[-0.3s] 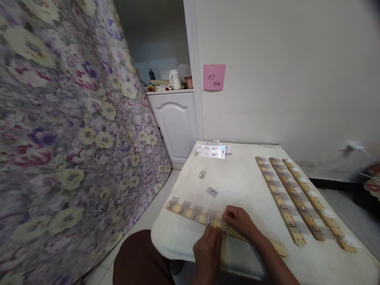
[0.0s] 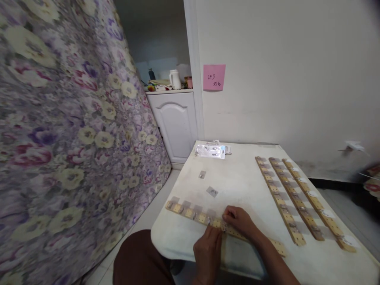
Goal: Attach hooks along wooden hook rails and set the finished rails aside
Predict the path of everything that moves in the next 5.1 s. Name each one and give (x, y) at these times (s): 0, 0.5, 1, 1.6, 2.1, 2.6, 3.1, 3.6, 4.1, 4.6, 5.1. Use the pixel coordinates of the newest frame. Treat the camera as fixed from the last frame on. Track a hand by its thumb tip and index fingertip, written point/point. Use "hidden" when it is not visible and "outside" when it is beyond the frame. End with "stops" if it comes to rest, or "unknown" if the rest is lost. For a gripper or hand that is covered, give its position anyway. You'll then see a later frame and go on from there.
clear adhesive hook: (212, 192) (212, 192) (212, 192) (212, 192) (212, 192) (212, 192) (212, 192) (212, 192) (210, 191) (241, 205) (251, 240)
left hand: (219, 234)/(223, 234) (219, 235)/(223, 235) (219, 234)/(223, 235) (219, 233)/(223, 236) (219, 232)/(223, 234) (219, 233)/(223, 235) (219, 233)/(222, 235) (218, 236)/(221, 237) (216, 236)/(220, 238) (217, 239)/(220, 241) (250, 251)/(246, 232)
right hand: (226, 217)/(227, 221) (226, 217)/(228, 221) (226, 218)/(227, 221) (226, 217)/(224, 216) (226, 221)/(223, 215) (225, 223)/(222, 215) (224, 223)/(221, 213) (228, 210)/(225, 209) (216, 194)/(215, 193) (243, 204)/(244, 207) (254, 243)/(259, 245)

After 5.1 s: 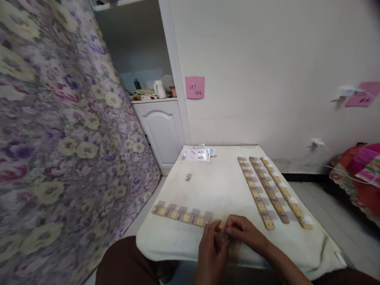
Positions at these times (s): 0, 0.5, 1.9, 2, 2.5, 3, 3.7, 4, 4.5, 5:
clear adhesive hook: (224, 230) (222, 233) (223, 224) stops
left hand: (225, 241)/(223, 226) (223, 235)/(220, 231) (219, 244)/(222, 231) (219, 245)/(223, 230) (219, 246)/(224, 231) (219, 245)/(224, 230) (220, 234)/(225, 231) stops
right hand: (227, 232)/(232, 234) (229, 236)/(228, 237) (223, 218)/(218, 218) (223, 218)/(218, 218) (223, 217)/(218, 217) (223, 218)/(218, 217) (223, 223)/(218, 216) stops

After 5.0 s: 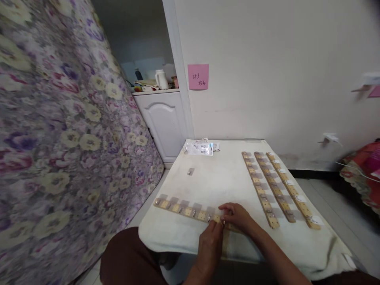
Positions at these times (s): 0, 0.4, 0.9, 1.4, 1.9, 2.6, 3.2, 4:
clear adhesive hook: (191, 171) (191, 171) (191, 171) (190, 171) (190, 169) (191, 169) (224, 188) (240, 216)
left hand: (221, 229)/(226, 226) (219, 229)/(222, 226) (195, 203)/(197, 200) (188, 173)/(187, 173) (191, 173)/(187, 173) (192, 170)/(189, 171) (218, 185)/(222, 186) (232, 217)/(237, 219)
right hand: (224, 218)/(219, 210) (226, 209)/(222, 206) (237, 206)/(231, 206) (235, 207)/(230, 206) (244, 198)/(238, 198) (246, 197)/(240, 197) (244, 196)/(239, 193) (243, 217)/(240, 216)

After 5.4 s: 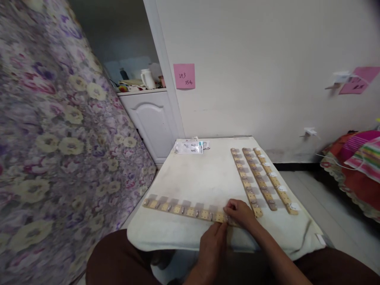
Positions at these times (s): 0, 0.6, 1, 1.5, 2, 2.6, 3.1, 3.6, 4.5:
right hand: (226, 209)/(229, 213) (226, 209)/(228, 213) (228, 214)/(226, 213) (228, 216)/(225, 212) (229, 210)/(224, 204) (236, 214)/(232, 208) (233, 212)/(231, 208) (230, 211)/(226, 207) (228, 213)/(226, 207)

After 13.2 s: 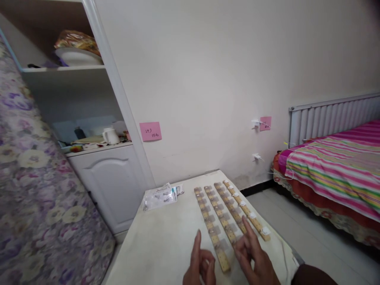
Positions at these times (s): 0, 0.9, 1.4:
right hand: (239, 249)/(245, 221) (241, 225)/(243, 196) (238, 230)/(238, 198)

